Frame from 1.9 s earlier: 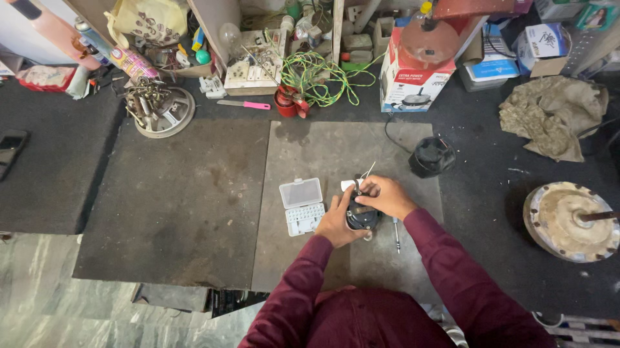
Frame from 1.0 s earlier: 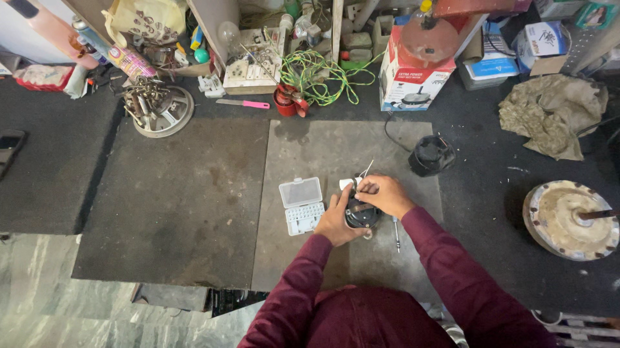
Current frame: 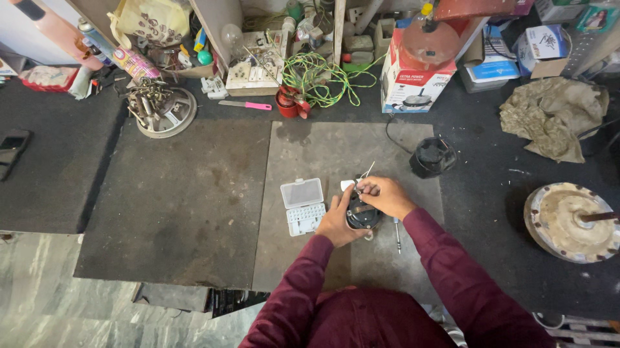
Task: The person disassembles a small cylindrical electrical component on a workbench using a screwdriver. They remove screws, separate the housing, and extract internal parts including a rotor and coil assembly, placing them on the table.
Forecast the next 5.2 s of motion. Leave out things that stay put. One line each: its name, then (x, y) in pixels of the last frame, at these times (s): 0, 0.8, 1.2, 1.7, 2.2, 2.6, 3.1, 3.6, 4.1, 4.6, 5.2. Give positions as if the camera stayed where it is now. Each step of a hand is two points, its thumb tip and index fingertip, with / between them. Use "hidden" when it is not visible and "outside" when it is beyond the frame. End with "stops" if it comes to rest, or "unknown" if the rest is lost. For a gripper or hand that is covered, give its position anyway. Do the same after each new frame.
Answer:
right hand: (362, 198)/(359, 188) (361, 197)/(358, 187) (360, 197)/(358, 189) (358, 199)/(358, 187) (357, 198)/(359, 186) (355, 197)/(359, 186) (362, 187)/(361, 182) (382, 191)/(383, 184) (385, 188)/(386, 184) (398, 185)/(395, 179) (371, 209)/(375, 196)

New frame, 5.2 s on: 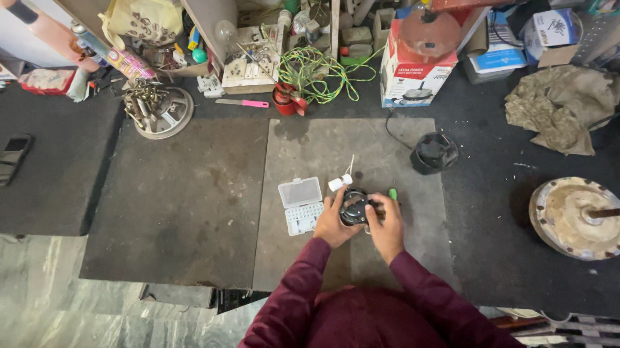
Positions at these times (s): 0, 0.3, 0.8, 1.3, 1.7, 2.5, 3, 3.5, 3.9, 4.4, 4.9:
left hand: (362, 228)/(342, 185) (365, 234)/(348, 185) (365, 233)/(348, 186) (364, 232)/(348, 185) (365, 233)/(347, 184) (365, 232)/(349, 184) (375, 222)/(359, 188) (368, 207)/(365, 199) (368, 205)/(365, 197) (368, 206)/(366, 198) (359, 204)/(358, 196)

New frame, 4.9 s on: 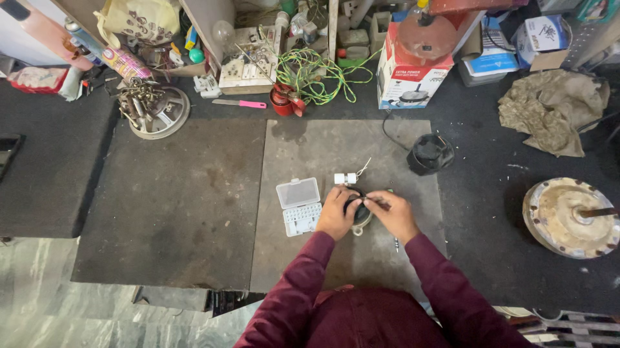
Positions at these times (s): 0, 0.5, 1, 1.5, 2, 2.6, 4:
right hand: (367, 203)/(368, 195) (368, 203)/(369, 194) (372, 202)/(368, 195) (367, 205)/(369, 198) (371, 205)/(369, 196) (379, 198)/(378, 188) (368, 213)/(370, 204)

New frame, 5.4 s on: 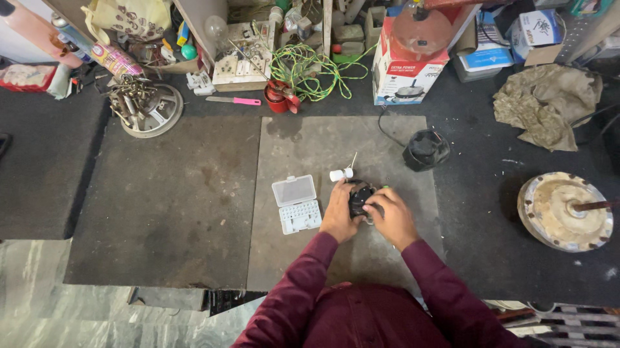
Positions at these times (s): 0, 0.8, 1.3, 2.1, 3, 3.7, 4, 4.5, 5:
round black motor with white capacitor: (361, 200) (357, 198) (356, 196) (353, 198) (349, 197) (354, 198) stops
left hand: (363, 219)/(355, 185) (360, 218)/(337, 182) (361, 211)/(333, 193) (361, 217)/(334, 188) (355, 214)/(339, 194) (354, 203)/(335, 190) (353, 201)/(337, 191) (352, 203)/(331, 197) (354, 201)/(335, 194)
right hand: (366, 207)/(369, 201) (367, 208)/(364, 202) (364, 209)/(359, 203) (361, 212)/(356, 205) (359, 209)/(355, 204) (363, 207)/(358, 195) (362, 211)/(365, 186) (361, 210)/(362, 195) (361, 208)/(360, 193)

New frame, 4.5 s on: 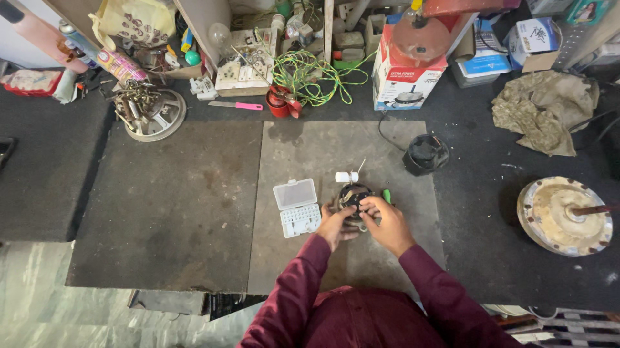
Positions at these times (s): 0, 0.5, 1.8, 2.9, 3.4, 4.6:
left hand: (353, 208)/(332, 202) (355, 206)/(336, 199) (350, 205)/(339, 194) (354, 207)/(346, 193) stops

